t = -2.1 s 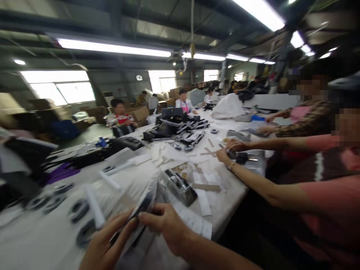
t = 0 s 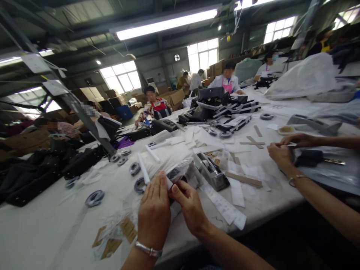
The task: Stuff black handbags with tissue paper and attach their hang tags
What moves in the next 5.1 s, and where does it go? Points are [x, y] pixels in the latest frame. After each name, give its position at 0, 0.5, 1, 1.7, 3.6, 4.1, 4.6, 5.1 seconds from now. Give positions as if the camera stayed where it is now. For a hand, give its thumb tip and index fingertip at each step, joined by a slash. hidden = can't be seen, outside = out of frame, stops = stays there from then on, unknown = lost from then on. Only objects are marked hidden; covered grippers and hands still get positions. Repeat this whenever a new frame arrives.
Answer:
black handbag with white wrapping: [174, 204] [169, 206] [168, 202] [168, 202] [179, 198] [168, 212] [171, 196] [168, 203]
coiled strap in plastic wrap: [175, 175] [175, 173] [155, 172] [155, 175] [172, 175] [168, 180] [163, 184] [157, 189]
small brown and white paper strip: [169, 183] [166, 179] [152, 170] [155, 173] [166, 183] [166, 182] [161, 184] [165, 177]
brown hang tag with string: hidden hidden hidden hidden hidden hidden [101, 239] [124, 230]
left hand: [165, 193]/[166, 173] [169, 187]/[164, 172] [155, 173]/[149, 167] [157, 177]/[151, 169] unknown
right hand: [172, 187]/[170, 186] [171, 184]/[168, 180] [215, 168]/[216, 168] [222, 178]/[221, 181] [167, 182]/[166, 181] [164, 183]/[165, 183] [160, 179]/[166, 184] [168, 182]/[168, 181]

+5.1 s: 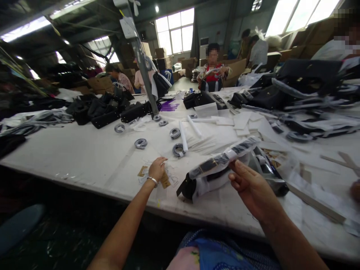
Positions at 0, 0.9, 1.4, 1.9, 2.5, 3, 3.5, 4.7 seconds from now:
black handbag with white wrapping: [213, 178] [207, 177] [207, 177] [207, 177] [207, 177] [206, 176] [207, 176] [209, 171]
coiled strap in plastic wrap: [214, 163] [228, 155] [228, 155] [228, 155] [228, 155] [206, 160] [207, 159] [216, 157]
brown hang tag with string: [164, 178] [199, 172] [242, 198] [291, 196] [250, 195] [211, 180] [209, 179] hidden
left hand: [168, 161]/[168, 159] [191, 138]/[191, 126] [241, 152]/[240, 135] [278, 158]/[274, 143] [223, 166]/[224, 156] [200, 171]/[200, 168] [199, 163]/[196, 165] [192, 173]/[194, 167]
right hand: [237, 163]/[230, 161] [200, 167]/[203, 144] [227, 184]/[217, 165] [250, 186]/[245, 166] [245, 188]/[228, 181] [208, 171]/[202, 173] [206, 174]/[202, 168] [193, 173]/[190, 150]

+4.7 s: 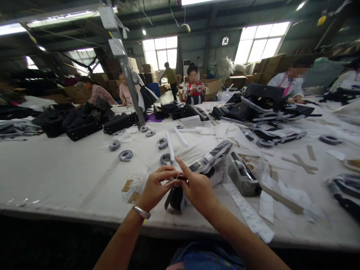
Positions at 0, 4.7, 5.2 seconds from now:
right hand: [180, 181]/[176, 159] [201, 118]/[202, 120] unknown

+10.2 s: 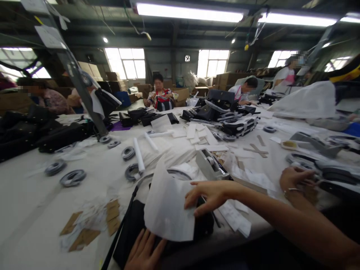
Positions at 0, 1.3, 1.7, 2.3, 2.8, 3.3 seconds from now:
black handbag with gold clasp: [163, 221] [161, 216] [164, 216] [163, 215] [164, 217] [167, 215]
white tissue paper sheet: [169, 204] [160, 228] [159, 226] [161, 212] [162, 218] [166, 211]
left hand: [151, 249]/[168, 235] [153, 259]/[164, 239] [156, 255]/[163, 235] [158, 256]/[169, 236] [159, 261]/[165, 242] [170, 234]/[173, 212]
right hand: [195, 214]/[187, 212] [164, 234]/[158, 212] [168, 223]/[157, 210] [167, 232]/[157, 211] [169, 247]/[156, 219] [170, 243]/[158, 217]

